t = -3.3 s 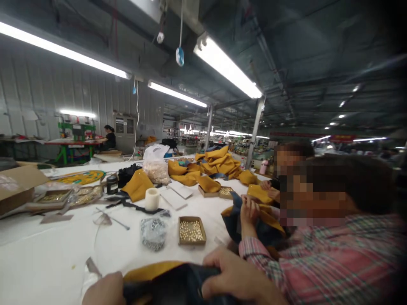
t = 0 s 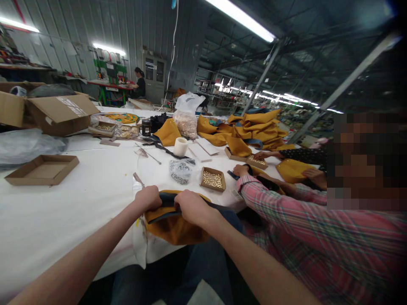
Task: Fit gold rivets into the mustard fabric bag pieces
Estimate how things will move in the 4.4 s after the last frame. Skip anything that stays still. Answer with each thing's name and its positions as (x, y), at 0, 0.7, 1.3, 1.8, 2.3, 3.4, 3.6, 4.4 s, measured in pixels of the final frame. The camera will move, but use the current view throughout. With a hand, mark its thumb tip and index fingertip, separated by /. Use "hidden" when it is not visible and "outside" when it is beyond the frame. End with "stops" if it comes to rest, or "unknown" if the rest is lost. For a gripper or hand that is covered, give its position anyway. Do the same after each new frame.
mustard and navy fabric bag piece: (178, 220) (176, 223) (174, 226) (173, 226) (170, 223) (183, 236) (192, 237) (195, 227)
left hand: (161, 201)/(155, 197) (160, 205)/(159, 200) (153, 207)/(156, 205) (153, 207)/(156, 205) (154, 208)/(159, 203) (170, 214)/(181, 205) (170, 222)/(185, 209) (184, 214)/(189, 210)
right hand: (181, 210)/(172, 215) (172, 209)/(165, 211) (169, 210)/(163, 209) (165, 208)/(160, 206) unknown

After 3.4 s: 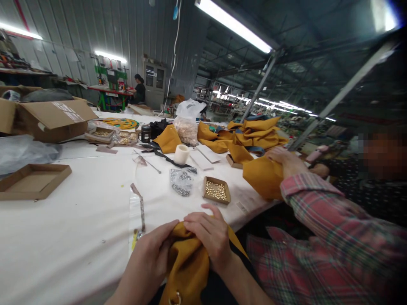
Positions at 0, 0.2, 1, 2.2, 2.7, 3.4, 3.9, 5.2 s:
mustard and navy fabric bag piece: (188, 267) (199, 269) (200, 248) (223, 246) (231, 239) (232, 243) (226, 244) (223, 281)
left hand: (172, 236)/(184, 225) (171, 246)/(189, 230) (187, 234)/(192, 228) (209, 189)/(207, 188) (211, 187)/(211, 189) (210, 187)/(212, 190) (212, 189)/(211, 193) (218, 243)/(216, 246)
right hand: (192, 226)/(186, 228) (203, 235)/(197, 236) (198, 222)/(195, 225) (241, 179)/(239, 188) (239, 178)/(235, 177) (248, 182)/(246, 182) (251, 185)/(249, 189) (225, 255)/(218, 244)

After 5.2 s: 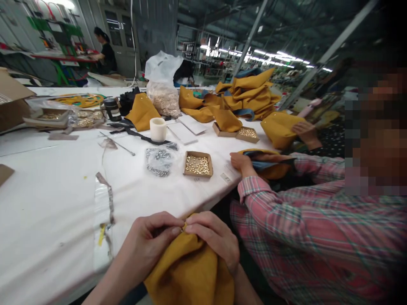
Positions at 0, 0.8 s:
mustard and navy fabric bag piece: (188, 271) (179, 287)
small gold rivet: (183, 229) (175, 237)
left hand: (184, 230)/(186, 230) (174, 242)/(179, 243)
right hand: (193, 240)/(185, 231) (186, 248)/(177, 241)

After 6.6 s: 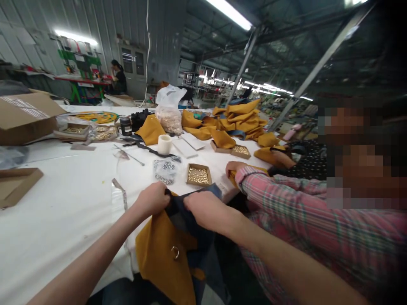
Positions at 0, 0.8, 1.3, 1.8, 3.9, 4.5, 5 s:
mustard and navy fabric bag piece: (175, 246) (177, 242) (182, 240) (180, 240) (186, 227) (183, 248) (177, 249)
left hand: (167, 197)/(166, 199) (172, 206)/(165, 198) (177, 212)/(172, 204) (171, 209)/(167, 207) (183, 191)/(185, 191) (179, 210)/(185, 206) (178, 204)/(174, 211)
right hand: (194, 209)/(191, 212) (180, 208)/(180, 207) (191, 204)/(185, 207) (189, 204)/(186, 210) unknown

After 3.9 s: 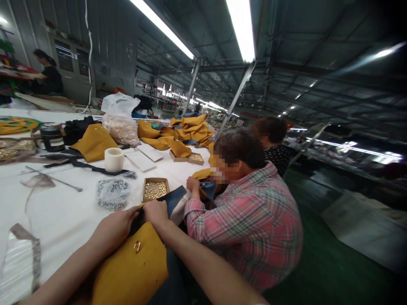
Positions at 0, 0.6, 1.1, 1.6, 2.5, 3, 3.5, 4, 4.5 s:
mustard and navy fabric bag piece: (140, 258) (134, 290) (125, 297) (125, 303) (143, 269) (150, 239) (152, 235) (148, 251) (143, 273)
left hand: (135, 213)/(139, 211) (128, 240)/(138, 231) (126, 233)/(121, 245) (140, 257)/(151, 249) (140, 272)/(151, 248) (151, 196)/(150, 201) (160, 188)/(157, 189) (162, 188)/(160, 190) (143, 196)/(136, 209)

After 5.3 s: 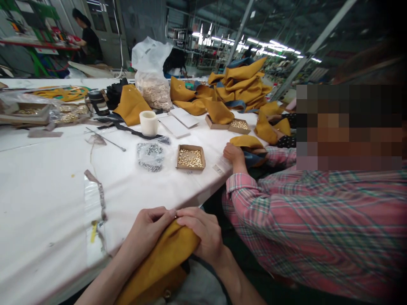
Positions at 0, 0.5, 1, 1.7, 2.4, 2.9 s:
mustard and navy fabric bag piece: (164, 261) (162, 266) (160, 265) (159, 252) (135, 227) (130, 243)
left hand: (176, 211)/(172, 228) (174, 214)/(166, 233) (174, 217)/(161, 236) (132, 265)/(126, 219) (76, 248)/(83, 224) (66, 270)/(86, 241)
right hand: (185, 230)/(177, 224) (182, 233)/(176, 228) (180, 234)/(174, 231) (182, 193)/(173, 187) (180, 202)/(162, 170) (167, 203)/(156, 182)

